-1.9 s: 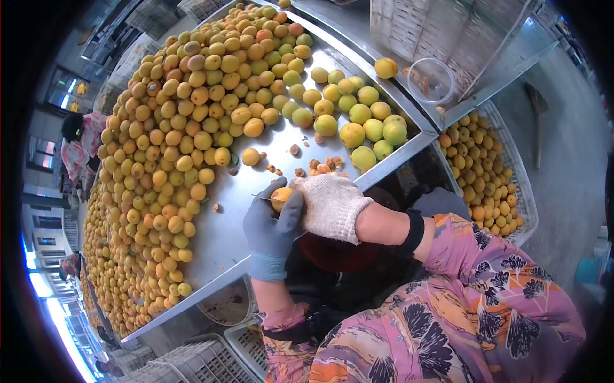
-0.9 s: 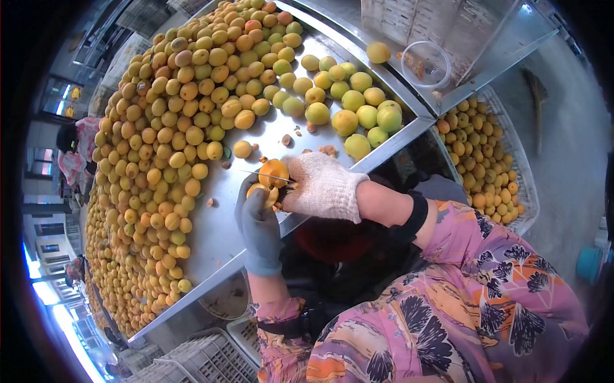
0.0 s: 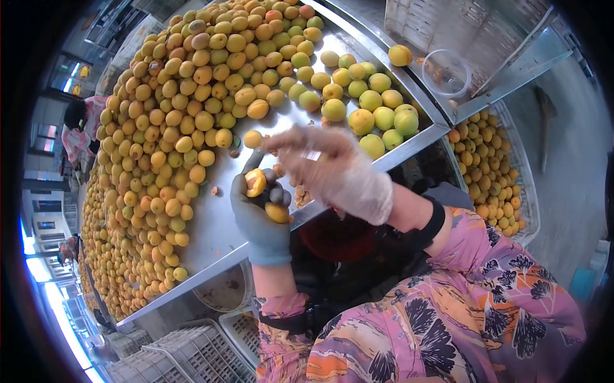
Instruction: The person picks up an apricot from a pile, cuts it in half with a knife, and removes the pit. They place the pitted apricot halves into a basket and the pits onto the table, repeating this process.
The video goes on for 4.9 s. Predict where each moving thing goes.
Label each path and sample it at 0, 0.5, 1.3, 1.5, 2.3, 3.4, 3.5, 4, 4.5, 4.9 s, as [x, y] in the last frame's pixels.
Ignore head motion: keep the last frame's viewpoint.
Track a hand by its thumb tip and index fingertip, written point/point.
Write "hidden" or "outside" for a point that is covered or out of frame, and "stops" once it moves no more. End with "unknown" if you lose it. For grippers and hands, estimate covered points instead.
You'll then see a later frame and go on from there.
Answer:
curved knife with red handle: [312, 156] [390, 91] [362, 105] [356, 108] [344, 135] [318, 140] [305, 147] [317, 122] [315, 120] [289, 163]
orange-yellow apricot: [263, 193] [319, 192] [327, 212] [327, 215] [333, 229] [247, 208] [214, 229] hidden hidden hidden
yellow apricot: [252, 139] [252, 139] [252, 139] [252, 139] [252, 139] [252, 139] [252, 139] [252, 139] [253, 137] [257, 162]
left hand: [238, 177]/[260, 155] [283, 167]/[324, 177] [316, 183]/[316, 174] [312, 180]/[329, 186] [321, 196]/[339, 189] [218, 187]/[248, 185] [188, 207]/[214, 204] [207, 232]/[200, 223] [263, 136]/[257, 129] [245, 165]/[255, 140]
right hand: [282, 161]/[269, 146] [379, 68]/[338, 80] [368, 71]/[320, 101] [363, 74]/[326, 96] [350, 78]/[326, 97] [293, 157]/[290, 151] [316, 161]/[313, 151] [327, 133]/[317, 105] [319, 131]/[313, 126] [298, 177]/[297, 159]

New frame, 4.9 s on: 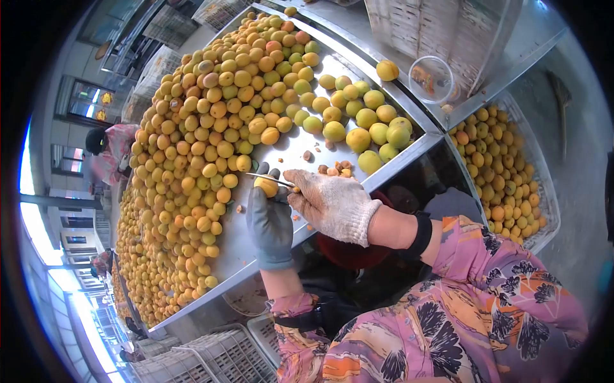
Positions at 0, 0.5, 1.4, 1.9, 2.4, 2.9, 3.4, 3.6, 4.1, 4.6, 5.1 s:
curved knife with red handle: [288, 186] [284, 196] [285, 199] [287, 205] [287, 204] [287, 206] [294, 206] [290, 210] [298, 212] [304, 196] [296, 201]
yellow apricot: [266, 186] [265, 195] [270, 194] [265, 197] [272, 198] [267, 200] [286, 198] [282, 202] [292, 208] [282, 203] [278, 203]
left hand: [254, 189]/[263, 167] [258, 198]/[260, 175] [256, 197]/[271, 176] [250, 196]/[276, 180] [254, 196]/[278, 179] [252, 198]/[272, 181] [296, 196]/[292, 187] [293, 201]/[289, 189] [301, 208]/[293, 190] [256, 199]/[278, 180] [279, 199]/[291, 182]
right hand: [294, 197]/[295, 182] [289, 206]/[290, 188] [285, 208]/[290, 171] [290, 212]/[290, 180] [289, 212]/[291, 179] [294, 215]/[292, 182] [305, 207]/[303, 193] [302, 210]/[298, 195] [309, 215]/[305, 204] [297, 224]/[297, 217] [293, 229]/[300, 228]

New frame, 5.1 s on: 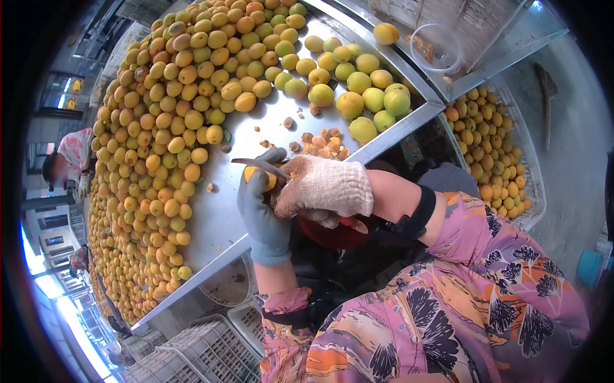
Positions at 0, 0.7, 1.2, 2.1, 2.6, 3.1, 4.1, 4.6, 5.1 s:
curved knife with red handle: [282, 174] [369, 75] [335, 91] [333, 111] [288, 158] [290, 143] [344, 51] [351, 38] [321, 64]
yellow apricot: [259, 177] [303, 180] [304, 185] [307, 195] [281, 187] [291, 187] hidden hidden hidden
orange apricot with red blush: [246, 101] [246, 101] [246, 101] [246, 101] [246, 101] [246, 101] [246, 101] [250, 102] [245, 127]
yellow apricot: [231, 90] [231, 90] [231, 90] [231, 90] [231, 90] [231, 90] [231, 90] [232, 91] [244, 118]
left hand: [259, 172]/[273, 152] [283, 165]/[299, 165] [312, 180]/[297, 165] [277, 161]/[318, 170] [232, 166]/[294, 162] [238, 165]/[293, 152] [206, 219]/[200, 206] [256, 112]/[244, 90] [242, 123]/[239, 112]
right hand: [279, 209]/[288, 207] [338, 67]/[321, 51] [290, 125]/[295, 128] [327, 59]/[316, 87] [279, 183]/[274, 157] [280, 155]/[286, 150] [330, 63]/[325, 61] [341, 46]/[330, 36] [315, 80]/[304, 60]

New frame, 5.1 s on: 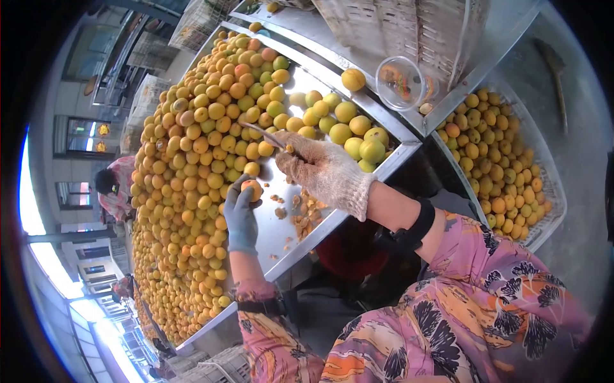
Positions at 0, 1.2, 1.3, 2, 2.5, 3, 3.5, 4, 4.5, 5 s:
curved knife with red handle: [284, 147] [266, 233] [269, 234] [269, 242] [271, 243] [270, 246] [270, 246] [268, 248] [272, 244] [274, 245]
orange apricot with red blush: [251, 191] [264, 245] [265, 245] [256, 246] [253, 240] [256, 241] [245, 239] [246, 239] [256, 237] [260, 239]
left hand: [248, 189]/[246, 177] [244, 243]/[260, 235] [245, 243]/[262, 236] [230, 243]/[251, 227] [225, 246]/[248, 224] [235, 244]/[249, 224] [232, 244]/[242, 218] [230, 246]/[250, 221] [238, 240]/[256, 219] [251, 236]/[259, 220]
right hand: [279, 166]/[272, 145] [279, 240]/[265, 209] [282, 241]/[269, 210] [267, 265]/[273, 245] [267, 255]/[275, 218] [264, 255]/[273, 218] [267, 254]/[272, 222] [264, 254]/[269, 226] [270, 250]/[272, 216] [278, 253]/[271, 212]

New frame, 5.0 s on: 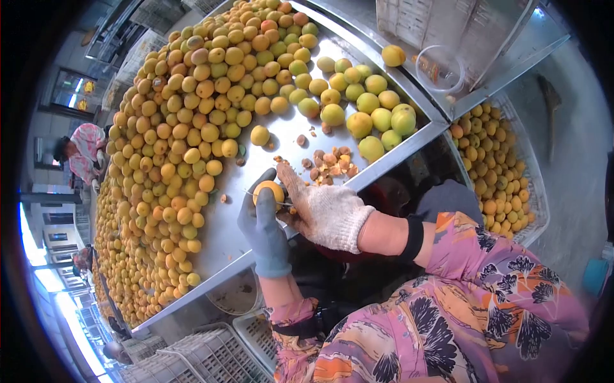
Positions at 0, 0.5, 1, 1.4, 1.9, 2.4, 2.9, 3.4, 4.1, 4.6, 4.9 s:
curved knife with red handle: [285, 205] [296, 202] [304, 197] [299, 190] [291, 214] [334, 120] [375, 98] [334, 144] [351, 120] [309, 152] [325, 103]
orange apricot with red blush: [269, 195] [290, 192] [294, 203] [286, 193] [268, 208] [298, 210] [326, 211] [337, 225] [307, 207] [280, 195] [221, 229]
left hand: [264, 186]/[270, 173] [300, 194]/[287, 174] [298, 212]/[285, 185] [293, 199]/[283, 186] [239, 200]/[269, 175] [273, 190]/[310, 177] [307, 186]/[331, 172] [333, 193]/[341, 189] [282, 178]/[320, 180] [267, 180]/[272, 162] [212, 213]/[210, 195]
right hand: [288, 215]/[288, 165] [308, 204]/[307, 179] [309, 208]/[304, 194] [310, 197]/[299, 171] [298, 214]/[274, 196] [304, 114]/[287, 115] [357, 77]/[324, 75] [308, 160]/[298, 163] [349, 78]/[334, 99] [290, 175]/[299, 159] [308, 114]/[314, 105]

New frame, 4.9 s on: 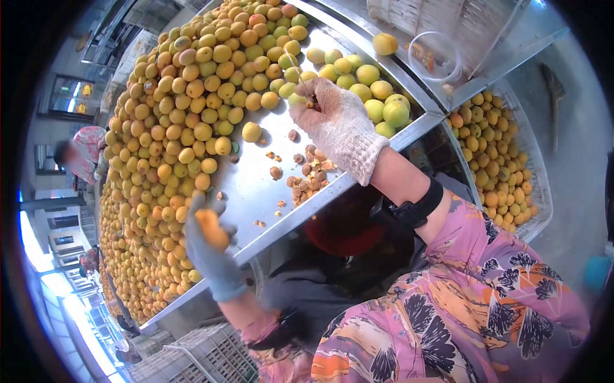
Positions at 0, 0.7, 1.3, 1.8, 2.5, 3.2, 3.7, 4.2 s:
curved knife with red handle: [310, 99] [314, 91] [289, 138] [273, 161] [275, 182] [272, 193] [272, 199] [266, 182]
yellow apricot: [251, 132] [251, 132] [257, 164] [262, 180] [266, 197] [244, 191] [243, 196] [248, 182]
left hand: [202, 215]/[201, 197] [242, 133]/[227, 132] [255, 162]/[255, 140] [244, 176]/[260, 160] [246, 188]/[267, 185] [212, 192]/[244, 168] [210, 196]/[243, 171] [231, 186]/[248, 161]
right hand: [292, 111]/[299, 101] [300, 102]/[292, 85] [296, 168]/[290, 122] [283, 187]/[276, 141] [281, 201]/[279, 173] [272, 209]/[274, 163] [272, 214]/[274, 167] [266, 200]/[270, 163]

